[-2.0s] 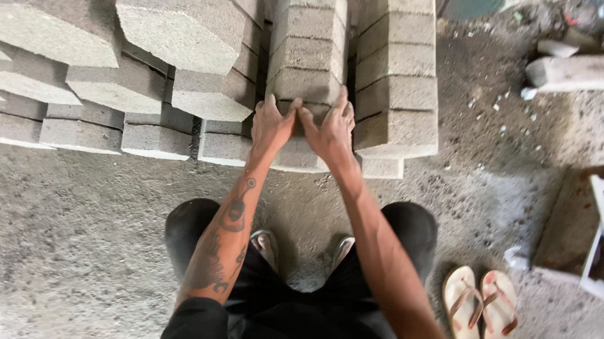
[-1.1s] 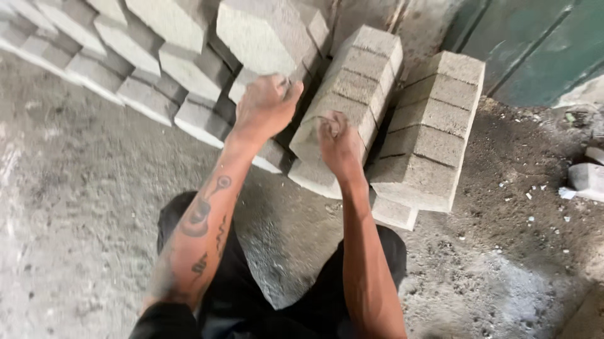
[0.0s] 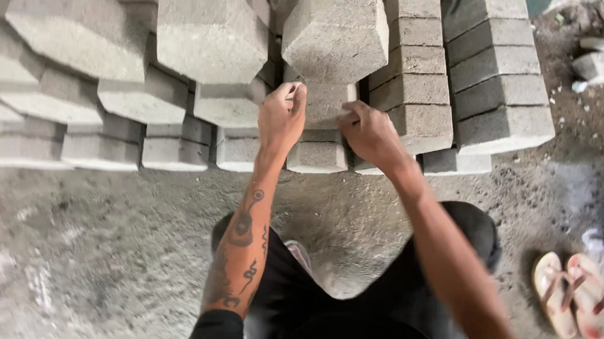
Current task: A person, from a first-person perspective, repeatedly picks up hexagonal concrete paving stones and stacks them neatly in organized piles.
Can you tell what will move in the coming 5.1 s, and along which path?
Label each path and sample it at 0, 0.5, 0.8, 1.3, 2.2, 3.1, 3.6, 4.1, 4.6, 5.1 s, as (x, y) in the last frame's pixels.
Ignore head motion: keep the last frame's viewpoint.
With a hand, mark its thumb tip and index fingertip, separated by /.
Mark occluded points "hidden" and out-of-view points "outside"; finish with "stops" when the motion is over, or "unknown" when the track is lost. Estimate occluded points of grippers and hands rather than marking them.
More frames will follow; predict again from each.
hexagonal concrete paver: (335, 40) (335, 40) (335, 40) (339, 28) (341, 56) (332, 132) (327, 131) (324, 126) (326, 120) (323, 118)
left hand: (304, 88)/(305, 84) (293, 68)/(273, 68) (303, 47)/(277, 59) (323, 13)/(284, 35) (334, 31)/(284, 27) (326, 126)/(293, 107) (315, 116)/(282, 112) (314, 111)/(285, 106) (313, 107)/(286, 102) (312, 110)/(279, 109)
right hand: (336, 122)/(333, 109) (394, 46)/(406, 51) (370, 44)/(385, 30) (393, 4)/(395, 19) (373, 46)/(400, 31) (361, 126)/(375, 111) (338, 119)/(358, 113) (338, 110)/(363, 105) (337, 107)/(365, 100) (339, 128)/(333, 109)

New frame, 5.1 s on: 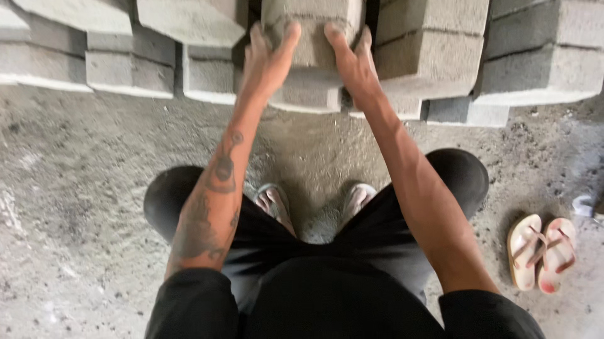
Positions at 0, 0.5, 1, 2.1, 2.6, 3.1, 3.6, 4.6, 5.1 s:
hexagonal concrete paver: (313, 42) (313, 62) (313, 62) (313, 62) (316, 54) (313, 55) (324, 2) outside hidden
left hand: (294, 28)/(254, 24) (229, 76)/(216, 49) (297, 98)/(262, 88) (312, 21)/outside (307, 28)/(257, 33) (312, 25)/(258, 25) outside outside (304, 88)/(273, 81)
right hand: (336, 57)/(330, 29) (359, 88)/(356, 70) (318, 108)/(350, 97) (383, 35)/(340, 23) (378, 54)/(341, 39) (355, 67)/(342, 35) outside outside (316, 90)/(346, 84)

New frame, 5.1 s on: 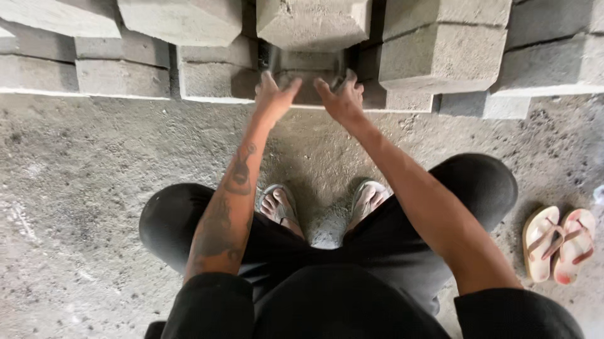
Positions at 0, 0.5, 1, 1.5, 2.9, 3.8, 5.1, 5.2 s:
left hand: (301, 82)/(268, 74) (302, 76)/(268, 62) (298, 75)/(271, 67) (300, 73)/(275, 68) (298, 70)/(284, 69) (299, 69)/(269, 66) (288, 82)/(287, 85) (279, 59)/(286, 64)
right hand: (314, 84)/(347, 74) (308, 86)/(352, 70) (304, 85)/(351, 64) (304, 80)/(351, 65) (308, 81)/(350, 56) (309, 78)/(347, 56) (347, 88)/(349, 86) (362, 71)/(354, 87)

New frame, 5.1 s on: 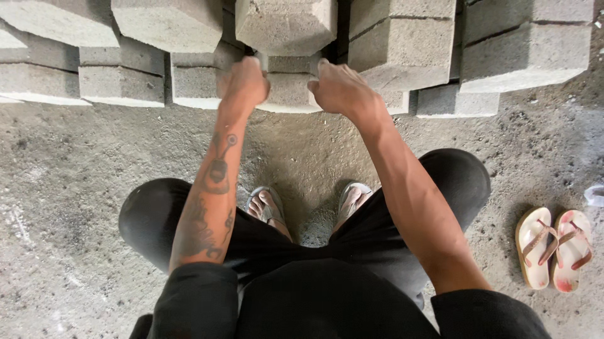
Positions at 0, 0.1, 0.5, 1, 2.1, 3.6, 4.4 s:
hexagonal concrete paver: hidden hidden outside outside outside (280, 59) (282, 51)
left hand: (267, 83)/(267, 87) (256, 60)/(263, 65) outside outside outside (265, 25)/(223, 23) (266, 21)/(224, 27)
right hand: (315, 82)/(319, 83) (326, 65)/(320, 81) outside outside outside (285, 34)/(335, 23) (289, 35)/(335, 26)

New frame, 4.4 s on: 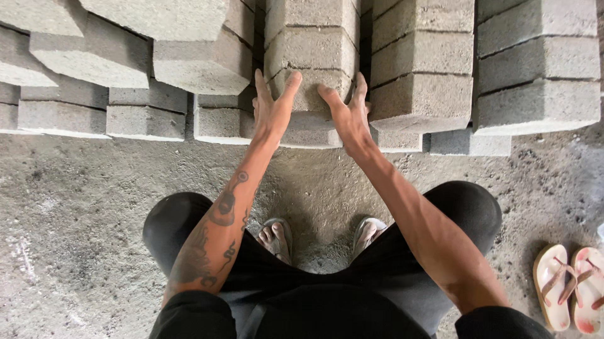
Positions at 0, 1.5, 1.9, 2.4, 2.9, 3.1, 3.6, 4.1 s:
left hand: (301, 72)/(255, 72) (304, 90)/(291, 69) (305, 88)/(288, 71) (305, 75)/(269, 90) (293, 75)/(264, 87) (301, 70)/(265, 84) (306, 68)/(254, 65) (281, 124)/(235, 92)
right hand: (320, 83)/(360, 73) (332, 122)/(349, 91) (352, 108)/(373, 83) (330, 88)/(362, 80) (318, 80)/(356, 69) (324, 79)/(359, 71) (343, 83)/(359, 58) (291, 77)/(280, 57)

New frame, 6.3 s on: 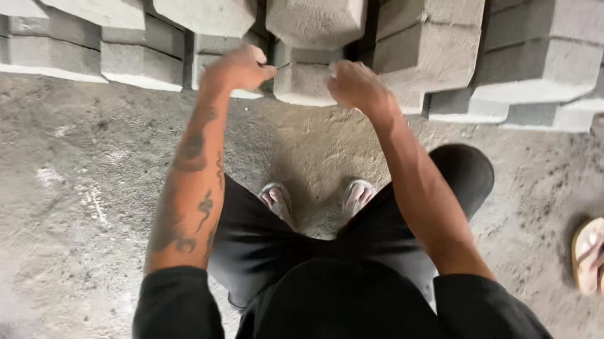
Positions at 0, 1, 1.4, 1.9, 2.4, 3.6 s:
left hand: (277, 70)/(259, 73) (306, 76)/(272, 65) (309, 78)/(283, 80) (307, 76)/(278, 71) (307, 75)/(284, 79) outside
right hand: (334, 82)/(331, 85) (308, 80)/(346, 73) (307, 79)/(344, 75) (307, 81)/(344, 76) (306, 80)/(343, 79) outside

